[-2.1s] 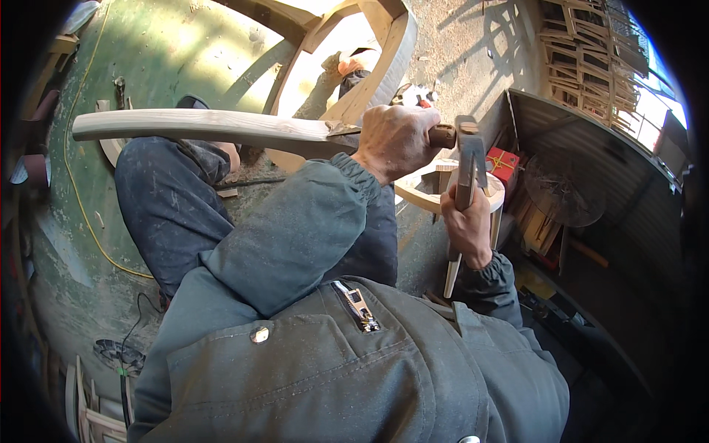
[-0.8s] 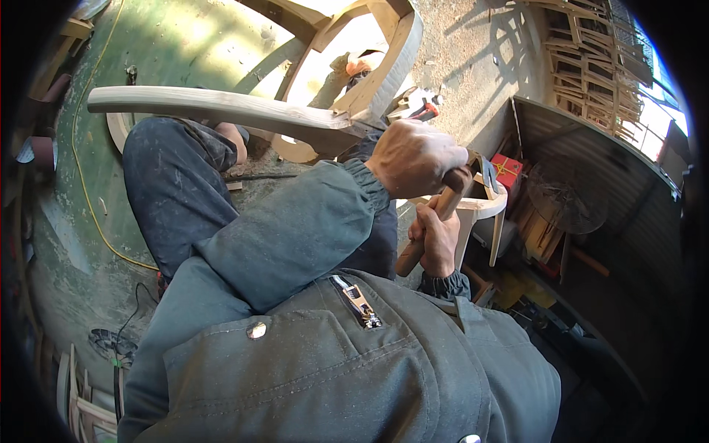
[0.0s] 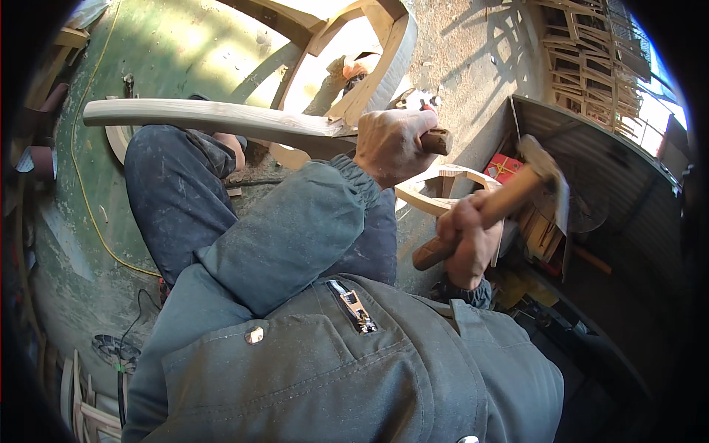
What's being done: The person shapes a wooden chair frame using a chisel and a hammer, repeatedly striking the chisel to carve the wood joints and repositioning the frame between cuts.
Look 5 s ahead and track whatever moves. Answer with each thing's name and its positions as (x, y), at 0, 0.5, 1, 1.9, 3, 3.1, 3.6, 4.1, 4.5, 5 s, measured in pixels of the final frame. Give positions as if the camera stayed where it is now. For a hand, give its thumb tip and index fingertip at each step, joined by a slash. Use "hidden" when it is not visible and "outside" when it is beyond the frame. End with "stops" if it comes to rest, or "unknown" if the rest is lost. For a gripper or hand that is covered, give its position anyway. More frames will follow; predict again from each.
wooden-handled claw hammer: (504, 199) (444, 197) (474, 216) (516, 200) (447, 188) (444, 189) (460, 210) (482, 202) (485, 199) (457, 192)
wooden-handled chisel: (399, 138) (396, 146) (403, 165) (400, 132) (392, 132) (392, 132) (412, 164) (403, 140) (400, 142) (390, 133)
left hand: (445, 132)/(430, 131) (438, 152)/(426, 145) (441, 183)/(431, 171) (445, 133)/(429, 130) (440, 140)/(428, 131) (443, 142)/(426, 133) (456, 176)/(446, 165) (444, 143)/(435, 135) (440, 144)/(430, 138) (438, 138)/(423, 130)
right hand: (464, 204)/(471, 203) (426, 215)/(432, 216) (432, 217)/(442, 219) (480, 196)/(486, 200) (426, 200)/(429, 202) (420, 202)/(426, 203) (427, 216)/(432, 221) (441, 211)/(450, 211) (444, 198)/(449, 202) (430, 200)/(436, 202)

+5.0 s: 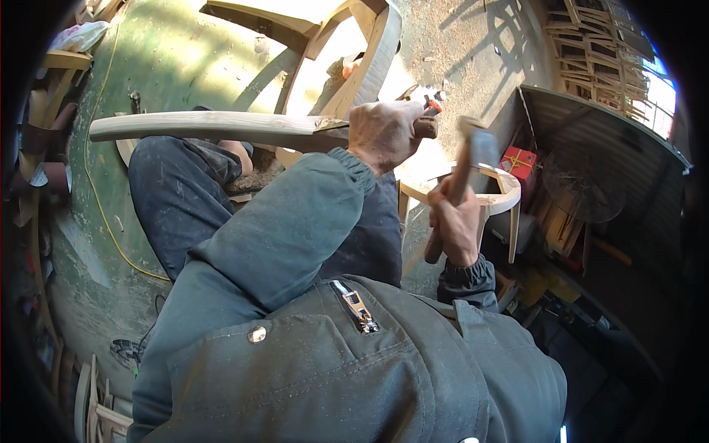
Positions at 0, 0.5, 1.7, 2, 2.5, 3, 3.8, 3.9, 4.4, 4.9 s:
wooden-handled claw hammer: (459, 183) (449, 196) (446, 177) (463, 189) (461, 157) (448, 167) (442, 182) (453, 193) (488, 181) (405, 212)
wooden-handled chisel: (383, 127) (405, 147) (384, 127) (401, 137) (391, 120) (390, 123) (372, 130) (388, 144) (389, 118) (229, 216)
left hand: (432, 128)/(416, 121) (451, 153)/(445, 144) (435, 124)/(418, 122) (447, 136)/(434, 130) (439, 113)/(422, 106) (429, 119)/(418, 113) (422, 133)/(408, 129) (432, 151)/(419, 143) (433, 117)/(419, 108) (153, 100)/outside
right hand: (431, 192)/(437, 195) (419, 208)/(427, 207) (431, 194)/(437, 192) (433, 201)/(441, 203) (445, 175)/(453, 173) (437, 181)/(443, 184) (427, 202)/(431, 201) (429, 207)/(434, 206) (445, 190)/(452, 192) (386, 214)/(394, 216)

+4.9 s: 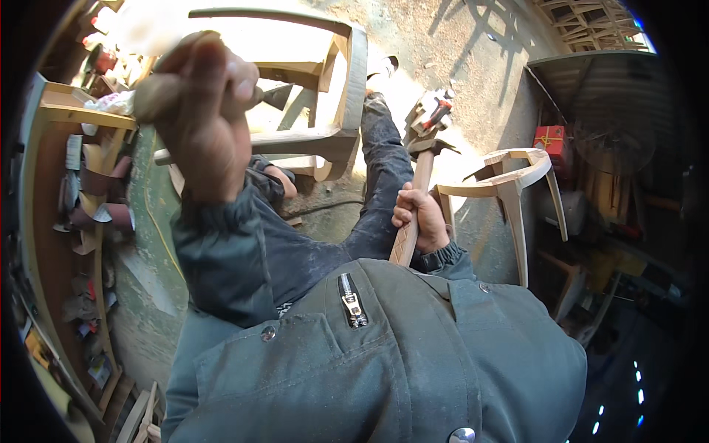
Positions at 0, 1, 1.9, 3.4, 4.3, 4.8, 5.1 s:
wooden-handled claw hammer: (419, 186) (414, 192) (440, 158) (462, 137) (477, 128) (485, 132) (465, 143)
wooden-handled chisel: (222, 89) (395, 136) (372, 98) (396, 122) (381, 113) (386, 119) (384, 120)
left hand: (209, 59)/(231, 45) (435, 122)/(415, 126) (401, 68)/(386, 74) (428, 105)/(422, 103) (413, 97)/(401, 96) (422, 105)/(404, 106) (417, 107)/(403, 107)
right hand: (401, 191)/(410, 192) (397, 201)/(406, 202) (423, 171)/(429, 170) (443, 160)/(449, 156) (451, 142)/(456, 137) (451, 151)/(456, 151) (441, 162)/(442, 159)

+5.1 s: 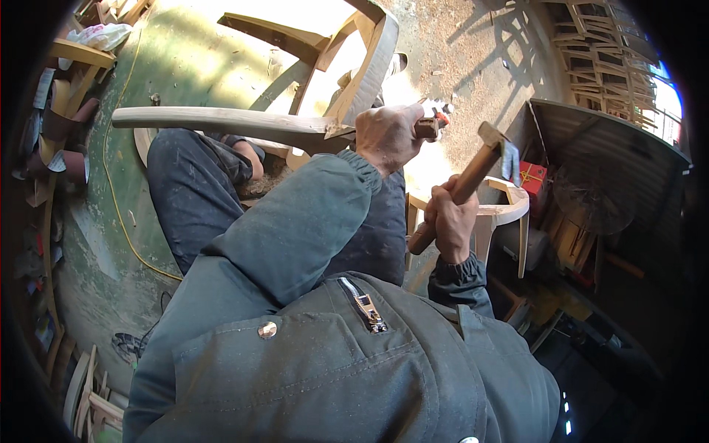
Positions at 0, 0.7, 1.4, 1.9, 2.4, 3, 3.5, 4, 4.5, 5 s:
wooden-handled claw hammer: (468, 183) (453, 183) (410, 202) (368, 179) (381, 190) (376, 191) (372, 191) (419, 197) (411, 190) (408, 185)
wooden-handled chisel: (390, 132) (381, 134) (390, 196) (353, 173) (372, 179) (361, 185) (354, 189) (406, 188) (398, 181) (393, 178)
unfinished wooden chair frame: (312, 89) (312, 89) (312, 89) (312, 89) (312, 89) (312, 89) (312, 89) (312, 89) (298, 69) (299, 63)
left hand: (433, 130)/(416, 124) (424, 134)/(410, 127) (415, 200)/(398, 185) unknown
right hand: (436, 194)/(439, 191) (420, 198)/(427, 197) (383, 208)/(383, 189) (342, 185)/(329, 182) (370, 183)/(356, 183) (352, 186)/(343, 169) (346, 205)/(334, 198) (412, 189)/(398, 183) (406, 185)/(386, 184) (399, 182)/(381, 181)

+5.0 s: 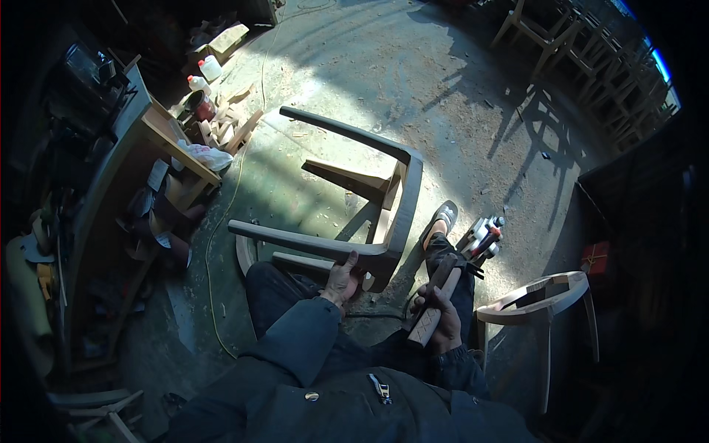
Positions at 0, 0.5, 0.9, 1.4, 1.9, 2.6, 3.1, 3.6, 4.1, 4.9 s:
wooden-handled claw hammer: (446, 290) (445, 292) (450, 296) (448, 294) (451, 297) (402, 288) (425, 277) (412, 288) (395, 275) (377, 262)
wooden-handled chisel: (433, 286) (432, 287) (440, 288) (437, 286) (442, 285) (380, 289) (240, 271) (258, 257) (286, 255) (316, 256)
unfinished wooden chair frame: (360, 205) (368, 188) (376, 176) (373, 163) (331, 215) (320, 211) (310, 203) stops
left hand: (353, 252)/(357, 247) (388, 163)/(385, 175) (404, 222)/(384, 194) (393, 193)/(382, 182) (315, 258)/(322, 244) (349, 284)/(347, 260) (235, 262)/(236, 257) (251, 248)/(249, 238) (291, 252)/(285, 241) (336, 260)/(327, 253)
right hand: (438, 288)/(425, 290) (436, 290)/(425, 292) (444, 292)/(432, 292) (442, 291)/(431, 290) (442, 293)/(429, 294) (379, 302)/(376, 293) (407, 281)/(407, 276) (385, 302)/(397, 286) (371, 293)/(383, 279) (384, 281)/(384, 261)

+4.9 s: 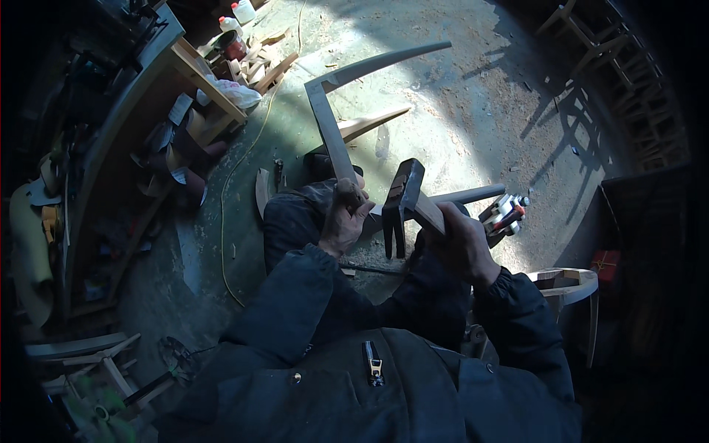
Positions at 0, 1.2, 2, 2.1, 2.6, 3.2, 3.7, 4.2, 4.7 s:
wooden-handled claw hammer: (421, 208) (366, 188) (428, 175) (423, 187) (400, 186) (365, 132) (374, 126) (367, 180) (345, 170)
wooden-handled chisel: (350, 197) (343, 212) (347, 187) (351, 190) (353, 183) (357, 197) (356, 200) (356, 202) (355, 196)
left hand: (370, 204)/(362, 195) (367, 210)/(359, 197) (365, 189)/(357, 180) (370, 197)/(364, 188) (370, 198)/(367, 187) (371, 202)/(365, 196) (375, 202)/(365, 188) (375, 200)/(368, 195) (375, 195)/(366, 191)
right hand: (425, 229)/(429, 208) (382, 192)/(384, 179) (425, 200)/(429, 189) (426, 215)/(429, 204) (412, 216)/(413, 201) (397, 164)/(401, 156) (389, 157)/(391, 145) (384, 174)/(380, 168) (373, 174)/(371, 166)

